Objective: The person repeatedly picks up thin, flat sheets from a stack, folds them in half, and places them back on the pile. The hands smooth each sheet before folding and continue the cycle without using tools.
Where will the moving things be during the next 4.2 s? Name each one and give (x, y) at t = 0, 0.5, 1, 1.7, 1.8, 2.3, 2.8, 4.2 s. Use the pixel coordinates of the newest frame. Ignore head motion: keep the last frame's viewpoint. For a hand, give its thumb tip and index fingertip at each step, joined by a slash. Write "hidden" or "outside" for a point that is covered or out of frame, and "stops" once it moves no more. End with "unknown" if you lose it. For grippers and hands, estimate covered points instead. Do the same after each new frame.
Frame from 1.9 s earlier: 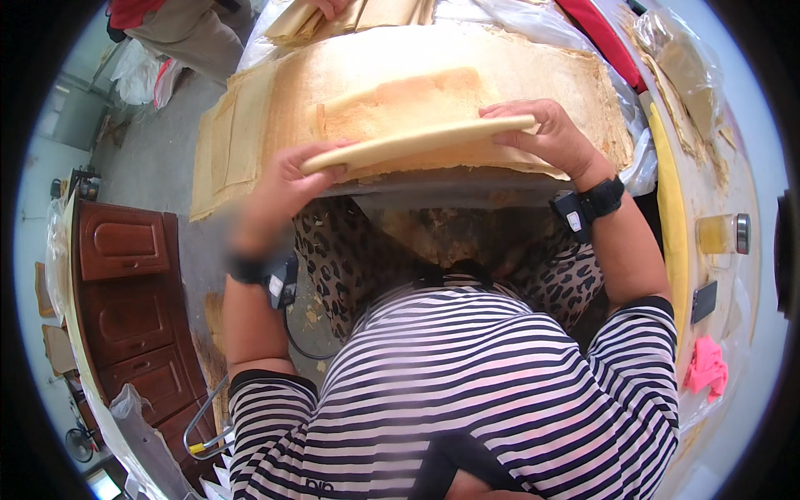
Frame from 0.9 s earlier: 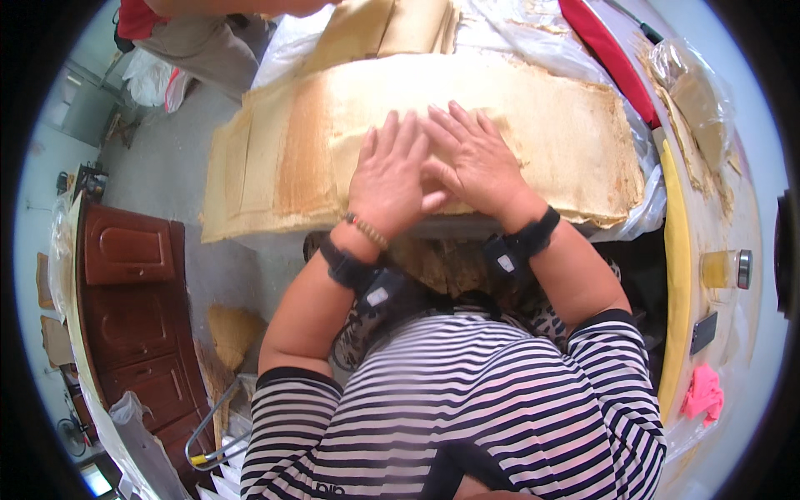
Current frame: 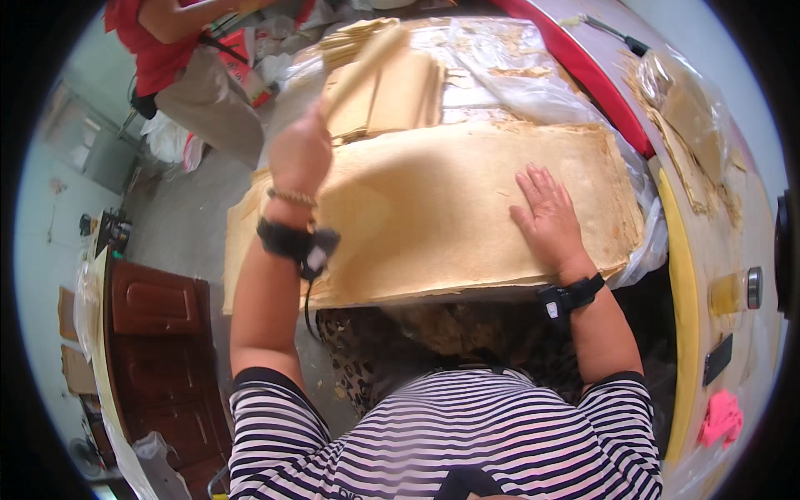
thin beige tofu skin sheet: (362, 70) (359, 79) (350, 94) stops
thin beige tofu skin sheet: (438, 212) (438, 212) (463, 192) (452, 200) (454, 196) (433, 196) (478, 195) (521, 79)
left hand: (319, 125)/(325, 105) (373, 123)/(364, 110) (518, 264)/(528, 241) (585, 257)/(577, 231) (589, 246)/(578, 226) (541, 156)/(537, 157) (513, 107)/(519, 104) (384, 213)/(363, 193)
right hand: (512, 210)/(521, 177) (504, 204)/(514, 170) (591, 268)/(584, 257) (606, 247)/(593, 230) (602, 246)/(593, 231) (561, 248)/(561, 232) (515, 248)/(517, 220) outside

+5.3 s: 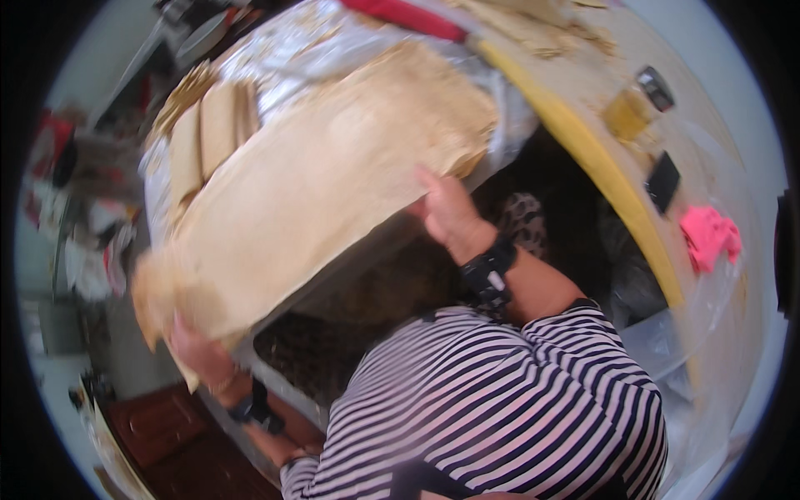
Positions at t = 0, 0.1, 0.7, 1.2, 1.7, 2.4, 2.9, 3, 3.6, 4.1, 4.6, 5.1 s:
thin beige tofu skin sheet: (306, 200) (284, 211) (319, 192) (308, 203) (312, 206) (267, 214) (271, 220) (269, 222) (273, 246) (280, 224) (269, 230) (272, 213)
left hand: (197, 307)/(184, 295) (194, 277)/(183, 263) (405, 245)/(368, 178) (267, 198)/(242, 175) (321, 217)/(284, 176) (274, 262)/(278, 254) (261, 249)/(244, 242) (259, 252)/(216, 234) (250, 279)/(252, 267) (234, 234)/(233, 248) (263, 230)/(232, 213) (245, 241)/(246, 222)
right hand: (413, 164)/(400, 163) (416, 166)/(401, 165) (416, 200)/(395, 199) (421, 209)/(402, 209) (467, 182)/(458, 190) (342, 287)/(318, 271) (319, 235)/(298, 207) (321, 237)/(301, 207) (357, 182)/(344, 175) (349, 169)/(356, 141) (299, 248)/(280, 206) (349, 179)/(340, 149)

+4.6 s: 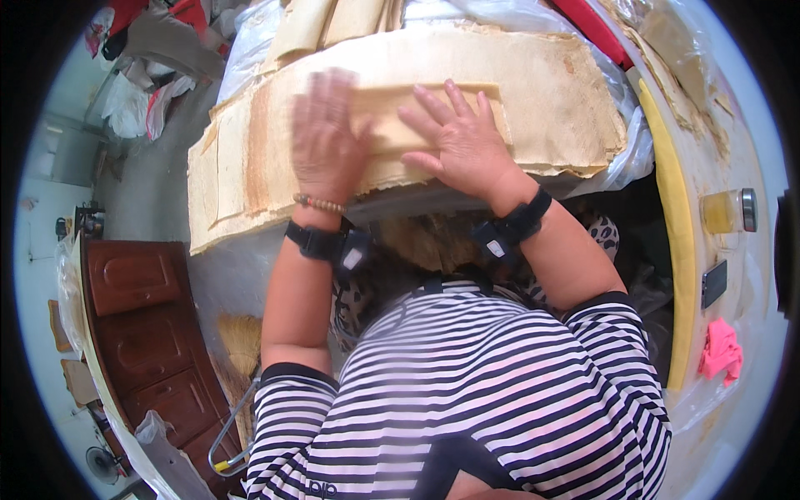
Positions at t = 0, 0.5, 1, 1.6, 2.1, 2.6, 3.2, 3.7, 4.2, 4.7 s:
thin beige tofu skin sheet: (400, 119) (418, 104) outside (412, 2) hidden hidden hidden hidden hidden hidden
thin beige tofu skin sheet: (406, 60) (406, 60) (406, 60) (543, 106) (481, 116) (435, 117) (392, 111) (408, 76) (297, 90) (431, 92)
left hand: (374, 120)/(348, 87) (350, 121)/(362, 103) (363, 26)/(356, 20) (499, 154)/(511, 127) (529, 115)/(526, 103) (511, 86)/(515, 74) (518, 197)/(518, 163) (493, 132)/(488, 107) (395, 66)/(421, 71) (269, 116)/(307, 95)
right hand: (404, 155)/(404, 106) (484, 119)/(487, 90) (504, 114)/(502, 91) (570, 168)/(558, 156) (575, 182)/(556, 171) (527, 125)/(523, 98) (551, 106)/(540, 69) outside unknown

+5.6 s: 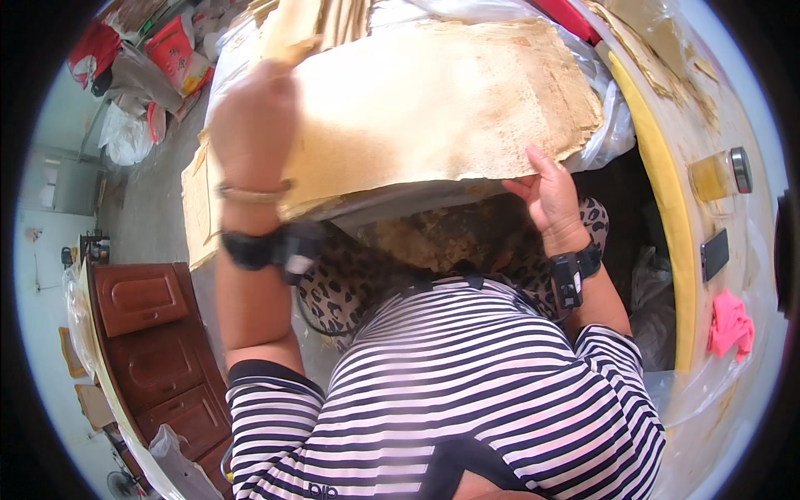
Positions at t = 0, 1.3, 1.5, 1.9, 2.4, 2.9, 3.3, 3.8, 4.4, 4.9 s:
thin beige tofu skin sheet: (381, 119) (411, 127) (400, 137) (337, 123) (342, 131) (340, 132) (340, 116) (349, 128) (342, 118) (350, 108)
left hand: (282, 81)/(274, 85) (408, 182)/(428, 154) (362, 173)/(388, 154) (366, 185)/(372, 162) (330, 154)/(311, 142) (328, 181)/(330, 158) (280, 132)/(286, 124) (320, 174)/(322, 156) (408, 160)/(388, 98) (352, 145)/(334, 105)
right hand: (532, 144)/(518, 140) (518, 194)/(497, 188) (513, 186)/(480, 195) (417, 201)/(396, 194) (380, 154)/(370, 120) (451, 128)/(429, 106) (437, 82)/(430, 77) (450, 95)/(442, 90) (441, 87)/(450, 87) (395, 124)/(403, 82)

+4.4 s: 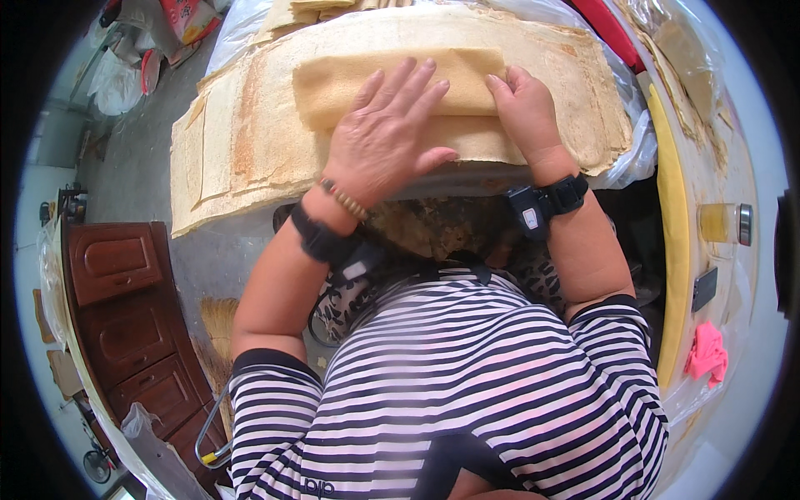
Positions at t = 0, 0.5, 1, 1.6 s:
thin beige tofu skin sheet: (402, 87) (407, 78) outside outside
left hand: (448, 146)/(441, 75) (382, 118)/(369, 70) outside (542, 172)/(552, 140)
right hand: (490, 76)/(496, 78) (434, 104)/(448, 61) (523, 94)/(514, 72) (604, 185)/(595, 175)

